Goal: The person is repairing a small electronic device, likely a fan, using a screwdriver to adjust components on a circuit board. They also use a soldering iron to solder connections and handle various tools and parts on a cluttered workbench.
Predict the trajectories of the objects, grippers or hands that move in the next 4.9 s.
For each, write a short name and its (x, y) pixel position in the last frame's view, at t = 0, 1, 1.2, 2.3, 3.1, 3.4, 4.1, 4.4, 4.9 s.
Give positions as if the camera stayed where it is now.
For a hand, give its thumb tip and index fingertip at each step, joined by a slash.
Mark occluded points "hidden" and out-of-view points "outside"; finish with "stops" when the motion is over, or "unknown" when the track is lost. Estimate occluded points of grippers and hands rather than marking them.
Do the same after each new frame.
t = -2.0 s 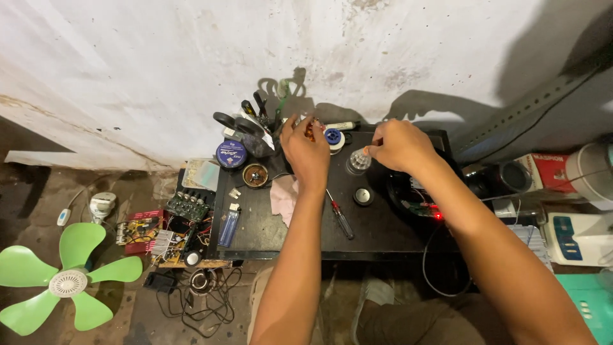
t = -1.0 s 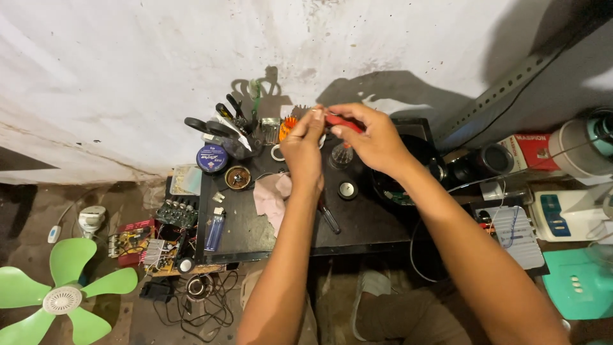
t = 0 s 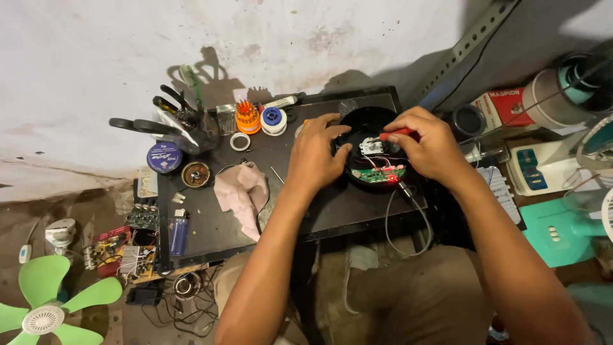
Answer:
small red-handled bit screwdriver: (395, 134) (371, 138) hidden hidden hidden hidden (367, 136) (369, 129) (374, 114)
small metal screwdriver bit: (376, 139) hidden hidden hidden hidden hidden hidden hidden (346, 111)
left hand: (347, 147)/(348, 129) (346, 150)/(343, 126) (345, 152)/(342, 125) (344, 154)/(342, 128) (347, 154)/(347, 128) (348, 154)/(346, 128) (347, 154)/(346, 129) (344, 148)/(343, 127) (342, 125)/(342, 110)
right hand: (388, 136)/(386, 128) (369, 139)/(373, 142) (370, 138)/(375, 142) (370, 142)/(374, 136) (367, 144)/(374, 132) (366, 143)/(375, 136) (371, 143)/(376, 135) (371, 138)/(367, 132) (362, 119)/(366, 104)

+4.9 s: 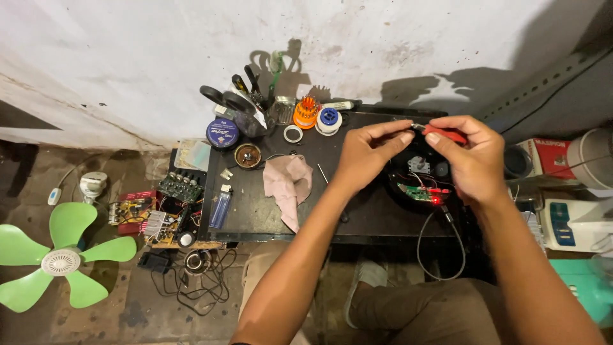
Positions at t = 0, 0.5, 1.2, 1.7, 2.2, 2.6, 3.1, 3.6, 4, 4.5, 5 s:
small red-handled bit screwdriver: (443, 134) (378, 135) (336, 150) (338, 119) (349, 131) (350, 133) (375, 142) (367, 145) stops
small metal screwdriver bit: (415, 126) (358, 107) (346, 105) (338, 103) (357, 105) (359, 106) (386, 128) (384, 127) (383, 125) stops
small metal screwdriver bit: hidden hidden (308, 93) (354, 98) (363, 106) (363, 106) (328, 89) (308, 95) (306, 94) (306, 95) hidden
left hand: (410, 138)/(411, 124) (368, 114)/(378, 111) (314, 139)/(328, 134) (335, 124)/(335, 106) (353, 126)/(349, 103) (352, 126)/(352, 104) (373, 143)/(381, 123) (370, 142)/(380, 121) (367, 143)/(378, 123) (368, 142)/(376, 121) (366, 139)/(374, 118)
right hand: (428, 137)/(435, 124) (377, 119)/(374, 110) (311, 92)/(309, 89) (355, 107)/(353, 90) (362, 114)/(369, 99) (359, 116)/(368, 98) (331, 88)/(330, 81) (309, 91)/(307, 87) (308, 91)/(305, 92) (308, 93)/(305, 92) (314, 121)/(307, 90)

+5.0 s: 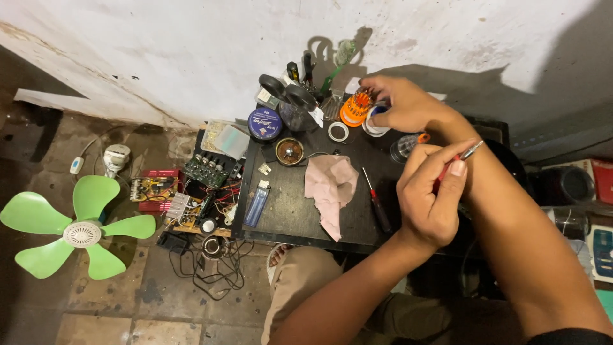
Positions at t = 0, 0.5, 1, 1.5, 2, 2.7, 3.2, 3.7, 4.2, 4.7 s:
small red-handled bit screwdriver: (454, 163) (454, 161) (400, 131) (446, 165) (436, 157) (446, 179) (459, 186) (440, 169) (430, 168) (435, 166)
orange screwdriver bit holder: (356, 107) (359, 105) (455, 112) (483, 160) (485, 163) (504, 152) (493, 163) (468, 156) (459, 155) (466, 154)
small metal screwdriver bit: (478, 145) (478, 144) (412, 103) (460, 145) hidden hidden hidden (464, 159) (454, 158) (457, 153)
left hand: (457, 160)/(472, 137) (456, 159)/(472, 136) (423, 122)/(420, 122) (479, 168)/(475, 149) (460, 164)/(459, 151) (493, 171)/(490, 161) (493, 170)/(500, 165) (452, 169)/(456, 160) (444, 166)/(450, 157) (448, 167)/(449, 157)
right hand: (369, 122)/(363, 85) (359, 120)/(360, 87) (435, 125)/(461, 100) (459, 165)/(495, 157) (469, 171)/(514, 162) (468, 164)/(513, 136) (455, 160)/(501, 144) (432, 169)/(481, 145) (430, 164)/(470, 143) (433, 163)/(478, 141)

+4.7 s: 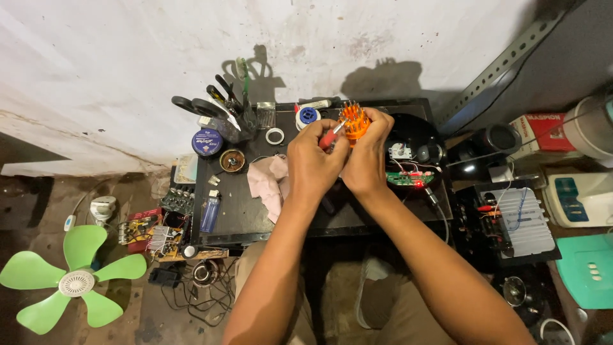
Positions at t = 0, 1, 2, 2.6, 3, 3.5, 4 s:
small red-handled bit screwdriver: (329, 138) (317, 132) (246, 126) (251, 124) (264, 124) (294, 117) (302, 120)
orange screwdriver bit holder: (353, 123) (349, 126) (280, 98) (283, 104) (283, 113) stops
small metal screwdriver bit: (343, 123) (330, 113) (236, 105) (241, 104) (259, 103) (298, 104) (305, 109)
small metal screwdriver bit: hidden hidden (276, 108) (281, 109) (288, 110) (310, 95) (306, 98)
left hand: (340, 136)/(339, 128) (336, 124)/(334, 116) (270, 105)/(266, 104) (276, 109)/(273, 104) (289, 112)/(286, 112) (301, 128)/(313, 120) (308, 127)/(319, 129)
right hand: (341, 139)/(365, 111) (330, 133)/(355, 116) (268, 113)/(279, 94) (281, 121)/(283, 90) (294, 116)/(274, 101) (305, 102)/(303, 91) (300, 99)/(300, 95)

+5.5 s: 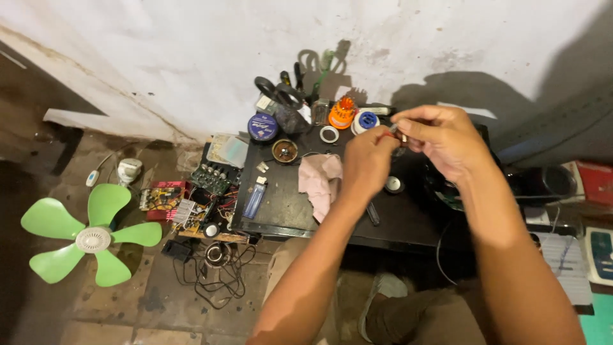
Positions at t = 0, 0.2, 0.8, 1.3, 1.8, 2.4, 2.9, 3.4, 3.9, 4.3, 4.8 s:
small red-handled bit screwdriver: (387, 135) (393, 138) (448, 181) (447, 181) (441, 173) (448, 152) (524, 166) (507, 162) (503, 161) (498, 163) (490, 166)
small metal screwdriver bit: hidden (415, 129) (352, 112) (348, 113) hidden hidden hidden hidden hidden hidden hidden
small metal screwdriver bit: (395, 127) (409, 121) (476, 171) (477, 171) (468, 161) (480, 162) (487, 163) hidden hidden hidden hidden
left hand: (395, 140)/(399, 145) (404, 142)/(409, 149) (449, 186)/(453, 181) (450, 187)/(450, 183) (444, 179)/(449, 177) (448, 147)/(463, 144) (444, 170)/(451, 156) (440, 170)/(445, 152) (440, 170)/(444, 151) stops
right hand: (397, 123)/(396, 118) (418, 119)/(416, 111) (355, 114)/(354, 108) (349, 114)/(350, 111) (353, 111)/(353, 110) (448, 167)/(443, 151) (518, 166)/(529, 154) (492, 158)/(496, 155) (487, 159)/(493, 154) (479, 165)/(493, 157) (478, 170)/(490, 166)

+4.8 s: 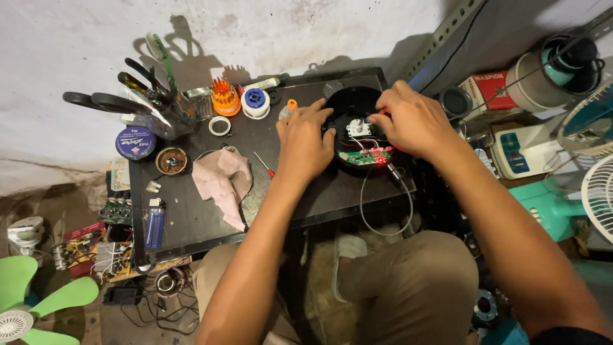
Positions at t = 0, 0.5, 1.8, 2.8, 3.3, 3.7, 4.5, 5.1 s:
small red-handled bit screwdriver: (382, 112) (379, 113) (379, 115) (363, 115) (361, 117) stops
right hand: (373, 120)/(383, 112) (375, 120)/(381, 114) (377, 124)/(378, 117) (361, 126)/(360, 119) (360, 126)/(359, 119) (359, 122)/(360, 120) (362, 123)/(359, 115) (361, 124)/(356, 116)

